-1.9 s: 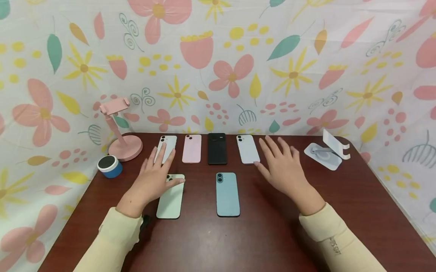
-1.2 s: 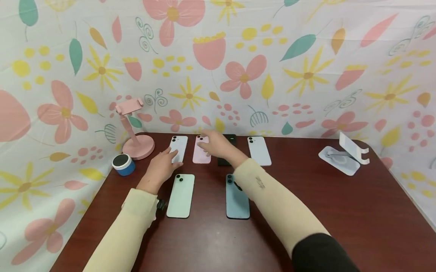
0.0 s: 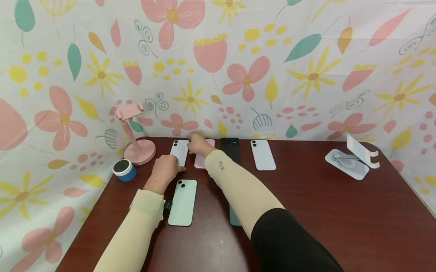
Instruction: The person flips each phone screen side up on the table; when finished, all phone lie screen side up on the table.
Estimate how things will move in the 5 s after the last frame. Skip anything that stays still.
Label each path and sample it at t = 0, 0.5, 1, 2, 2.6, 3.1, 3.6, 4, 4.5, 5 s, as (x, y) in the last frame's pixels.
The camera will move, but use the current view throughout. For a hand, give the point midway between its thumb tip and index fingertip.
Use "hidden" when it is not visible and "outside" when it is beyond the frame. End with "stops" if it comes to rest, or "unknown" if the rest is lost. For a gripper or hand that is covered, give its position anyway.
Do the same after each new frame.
left hand: (188, 170) (188, 165) (188, 163) (189, 158) (187, 152) (186, 150) (182, 150) (180, 151) (177, 151) (173, 152)
right hand: (195, 140) (194, 141) (194, 141) (194, 141) (192, 137) (191, 135) (189, 135) (187, 136) (187, 142) (186, 147)

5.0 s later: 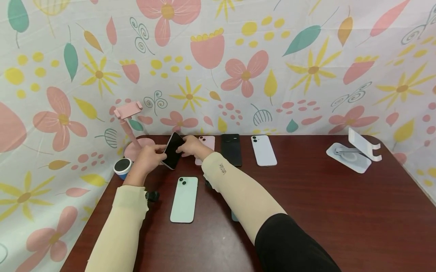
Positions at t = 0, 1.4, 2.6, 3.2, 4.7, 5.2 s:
left hand: (174, 150) (174, 154) (193, 142) (209, 150) (217, 163) (220, 162)
right hand: (187, 144) (185, 147) (201, 126) (217, 128) (220, 141) (217, 143)

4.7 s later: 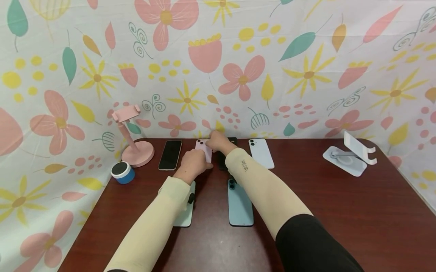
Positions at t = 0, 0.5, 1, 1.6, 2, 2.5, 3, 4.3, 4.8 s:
left hand: (214, 166) (218, 164) (219, 165) (215, 164) (215, 161) (212, 153) (210, 151) (203, 150) (198, 152)
right hand: (218, 143) (215, 146) (215, 144) (215, 141) (215, 138) (213, 136) (213, 134) (211, 139) (211, 142)

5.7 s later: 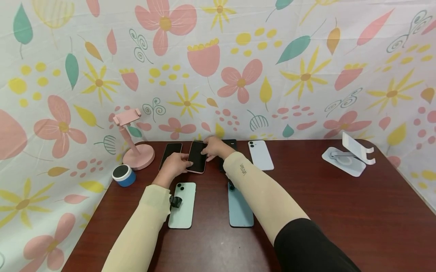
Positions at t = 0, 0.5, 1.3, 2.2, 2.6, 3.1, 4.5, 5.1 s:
left hand: (198, 159) (198, 159) (197, 158) (215, 147) (225, 149) (233, 153) (243, 169) (244, 172)
right hand: (209, 147) (209, 147) (209, 145) (226, 129) (233, 131) (239, 136) (241, 142) (244, 142)

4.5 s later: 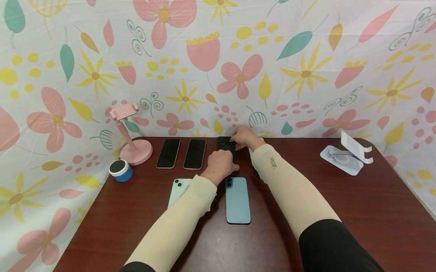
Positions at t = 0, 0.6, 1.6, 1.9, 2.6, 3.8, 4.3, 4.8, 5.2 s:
left hand: (241, 166) (243, 169) (242, 157) (241, 155) (239, 150) (229, 150) (226, 150) (224, 153) (224, 156)
right hand: (239, 140) (243, 140) (241, 134) (240, 132) (237, 128) (236, 129) (236, 136) (236, 139) (237, 140)

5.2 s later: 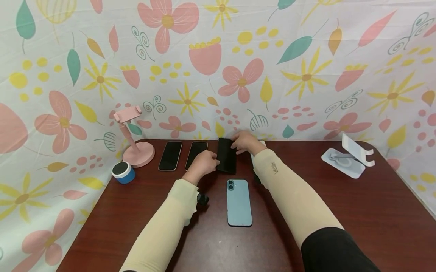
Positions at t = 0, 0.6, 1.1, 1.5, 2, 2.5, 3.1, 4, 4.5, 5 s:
left hand: (225, 158) (225, 160) (224, 162) (224, 161) (226, 154) (240, 151) (259, 156) (269, 173) (272, 169) (273, 166)
right hand: (238, 143) (238, 144) (238, 144) (238, 144) (241, 140) (251, 138) (264, 141) (268, 143) stops

